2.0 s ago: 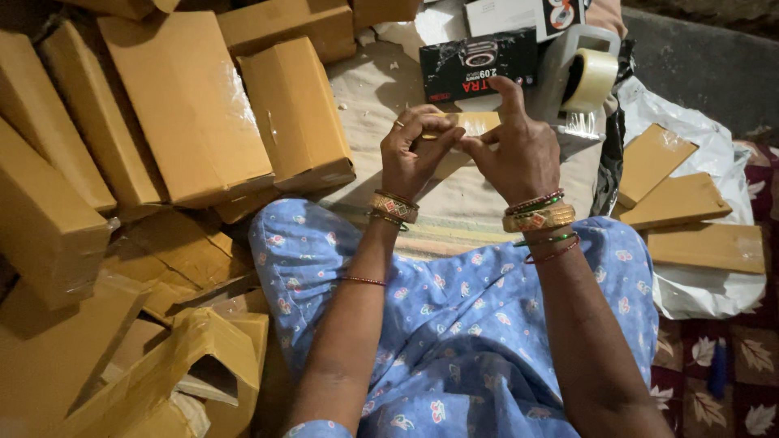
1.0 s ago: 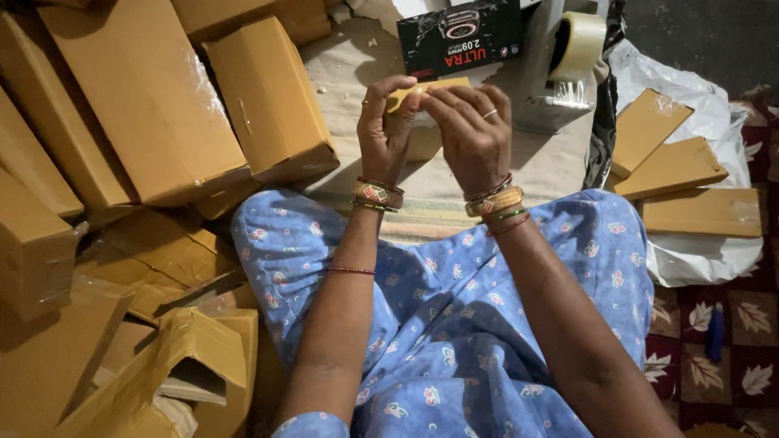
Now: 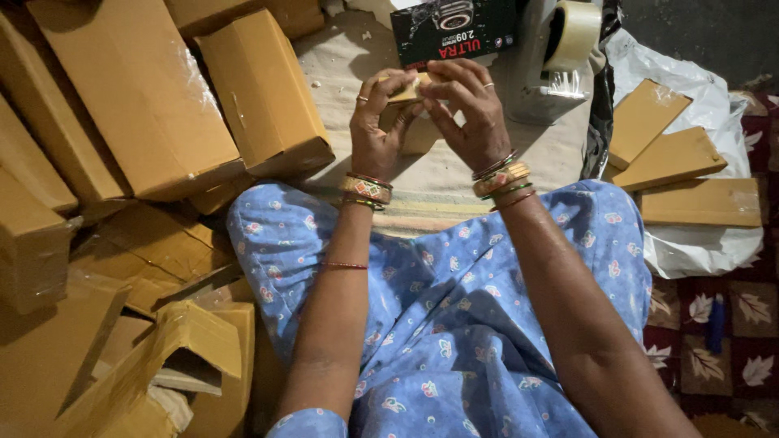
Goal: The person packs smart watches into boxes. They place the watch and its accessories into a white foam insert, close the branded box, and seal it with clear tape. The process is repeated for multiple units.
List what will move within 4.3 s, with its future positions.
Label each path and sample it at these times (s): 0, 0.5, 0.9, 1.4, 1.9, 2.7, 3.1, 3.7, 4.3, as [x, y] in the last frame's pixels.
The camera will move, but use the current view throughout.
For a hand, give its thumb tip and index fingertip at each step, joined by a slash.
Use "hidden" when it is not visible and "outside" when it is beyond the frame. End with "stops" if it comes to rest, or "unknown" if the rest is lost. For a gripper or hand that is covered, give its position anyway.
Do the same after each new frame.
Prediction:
flat brown taped cardboard box: [414, 100] [434, 128] [428, 130] [424, 127] [429, 130] [432, 126] [432, 139] [428, 138] [427, 132]
left hand: [423, 104]/[412, 73] [404, 134]/[380, 127] [402, 137]/[387, 129] [404, 138]/[381, 122] [387, 121]/[372, 121] [359, 117]/[358, 110] [375, 118]/[371, 119] [372, 124]/[368, 121] [371, 129]/[369, 138]
right hand: [429, 98]/[429, 87] [495, 129]/[499, 127] [487, 143]/[499, 107] [450, 140]/[479, 109] [386, 143]/[385, 109] [547, 106]/[523, 109] [399, 170]/[415, 130] [445, 149]/[484, 119] [473, 139]/[502, 120]

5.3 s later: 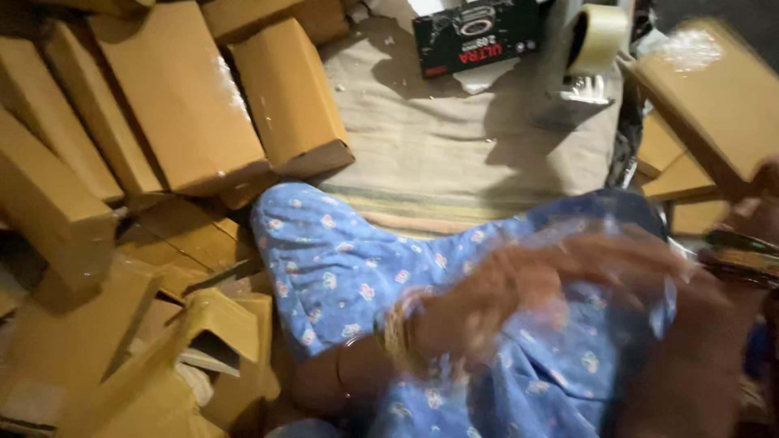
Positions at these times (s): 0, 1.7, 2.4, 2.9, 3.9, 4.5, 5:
flat brown taped cardboard box: [712, 103] [673, 126] stops
black ULTRA watch box lid: [477, 36] hidden [491, 153] [487, 140] [475, 137] stops
left hand: [494, 269]/[510, 283] [401, 116]/[411, 119] [474, 145]/[470, 113] [470, 139]/[473, 113] [465, 137]/[460, 108] [465, 144]/[460, 105] [459, 146]/[452, 104]

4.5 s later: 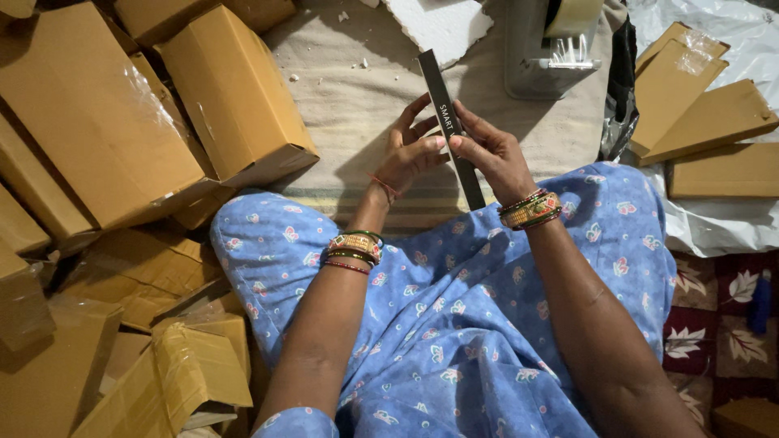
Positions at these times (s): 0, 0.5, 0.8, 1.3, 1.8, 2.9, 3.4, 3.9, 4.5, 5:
black ULTRA watch box lid: [452, 130] [451, 130] [446, 130] [463, 108] [475, 110] [499, 104] stops
white watch box tray: hidden [435, 137] [431, 136] [425, 135] [382, 128] [354, 127] [354, 132] [371, 131] [358, 134] [354, 141]
smart watch body: hidden hidden hidden [398, 87] [354, 80] [398, 72] stops
white charging cable: hidden hidden hidden [417, 144] [384, 144] [421, 125] [438, 106] [432, 103] [361, 151] [357, 158]
black watch strap: hidden hidden hidden [440, 133] [399, 125] [422, 133] [422, 133] [422, 133] [420, 136] [429, 126]
black watch strap: hidden hidden hidden [444, 143] [403, 133] [414, 123] stops
left hand: [438, 140]/[431, 93] [431, 143]/[423, 91] [432, 136]/[422, 94] [390, 109]/[410, 111] [364, 111]/[362, 98] [344, 140]/[343, 131] [342, 139]/[341, 131] [354, 142]/[353, 140] [344, 143]/[352, 137] [337, 148]/[343, 141]
right hand: [454, 141]/[455, 102] [454, 142]/[453, 105] [453, 143]/[451, 106] [472, 120]/[460, 99] [454, 132]/[492, 83] [412, 157]/[417, 115] [451, 130]/[459, 111] [445, 137]/[453, 119] [412, 161]/[414, 150] [413, 163]/[420, 142]

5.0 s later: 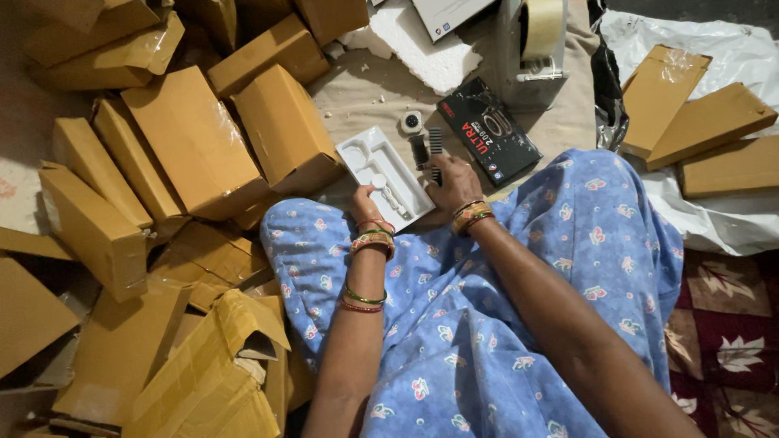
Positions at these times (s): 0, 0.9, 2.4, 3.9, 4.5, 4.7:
black ULTRA watch box lid: [489, 131] [489, 131] [480, 126] [476, 120] stops
white watch box tray: [385, 179] [389, 174] [393, 177] [409, 178] [425, 183] [423, 183]
smart watch body: [411, 122] [411, 122] [411, 122] [444, 152] [481, 157] [483, 166]
white charging cable: [388, 192] [393, 189] [395, 192] [408, 193] [423, 198] [422, 197]
black watch strap: [436, 153] [398, 164] [402, 171] [417, 173] [435, 181] [434, 181]
black watch strap: [419, 151] [419, 151] [406, 174] [410, 171] [434, 180] [433, 180]
left hand: [371, 185]/[376, 180] [374, 182]/[381, 181] [376, 184]/[383, 181] [389, 186]/[397, 187] [403, 186]/[411, 190] [403, 187]/[411, 190]
right hand: [426, 184]/[430, 167] [420, 184]/[416, 172] [470, 170]/[510, 110] [452, 138]/[442, 128] [519, 115]/[462, 127] [524, 120]/[467, 126]

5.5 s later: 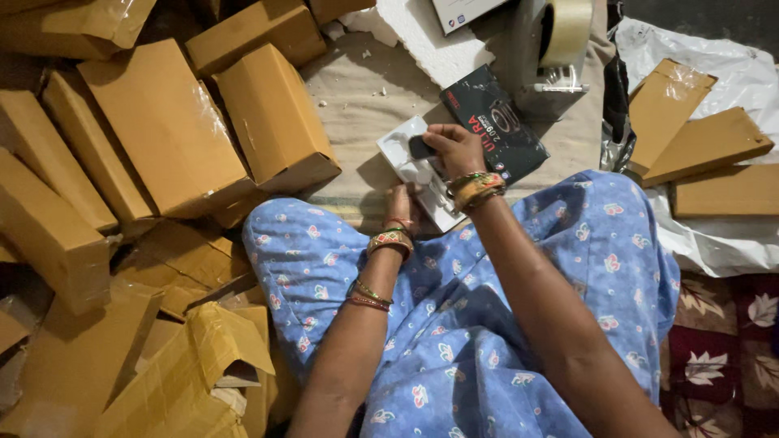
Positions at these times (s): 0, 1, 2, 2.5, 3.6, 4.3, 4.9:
black ULTRA watch box lid: [494, 125] [481, 115] [422, 133] [422, 133] [426, 133] [400, 162] [406, 169]
white watch box tray: [422, 175] [416, 167] [385, 175] [384, 175] [391, 175] [390, 175] hidden
smart watch body: [421, 146] [383, 140] [354, 147] [356, 148] [361, 148] hidden hidden
white charging cable: [428, 186] [416, 180] [389, 189] [393, 189] [403, 198] hidden hidden
black watch strap: hidden [424, 161] [393, 164] hidden hidden hidden hidden
black watch strap: hidden [432, 161] [398, 161] hidden hidden hidden hidden
white paper leaflet: hidden [470, 152] [468, 125] [381, 154] [394, 156] hidden hidden
left hand: [416, 186]/[418, 185] [401, 177]/[396, 177] [374, 181]/[373, 181] [373, 181]/[379, 182] [380, 182]/[381, 183] [367, 157]/[387, 154] [383, 154]/[384, 153]
right hand: [428, 135]/[430, 131] [483, 168]/[517, 119] [478, 142]/[497, 138] [408, 177]/[406, 166] [421, 177]/[446, 138] [401, 215]/[416, 167] [432, 179]/[433, 159]

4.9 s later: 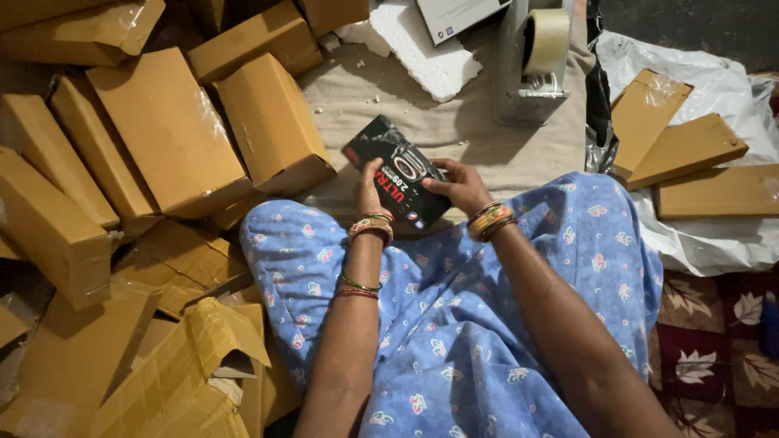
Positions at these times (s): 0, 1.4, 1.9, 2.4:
black ULTRA watch box lid: [398, 173] [439, 152] [439, 151] [499, 95]
left hand: [376, 159]/[377, 158] [210, 38]/[149, 17] unknown
right hand: [423, 182]/[424, 163] [469, 153]/[472, 152] [469, 152]/[469, 154] [536, 115]/[533, 104]

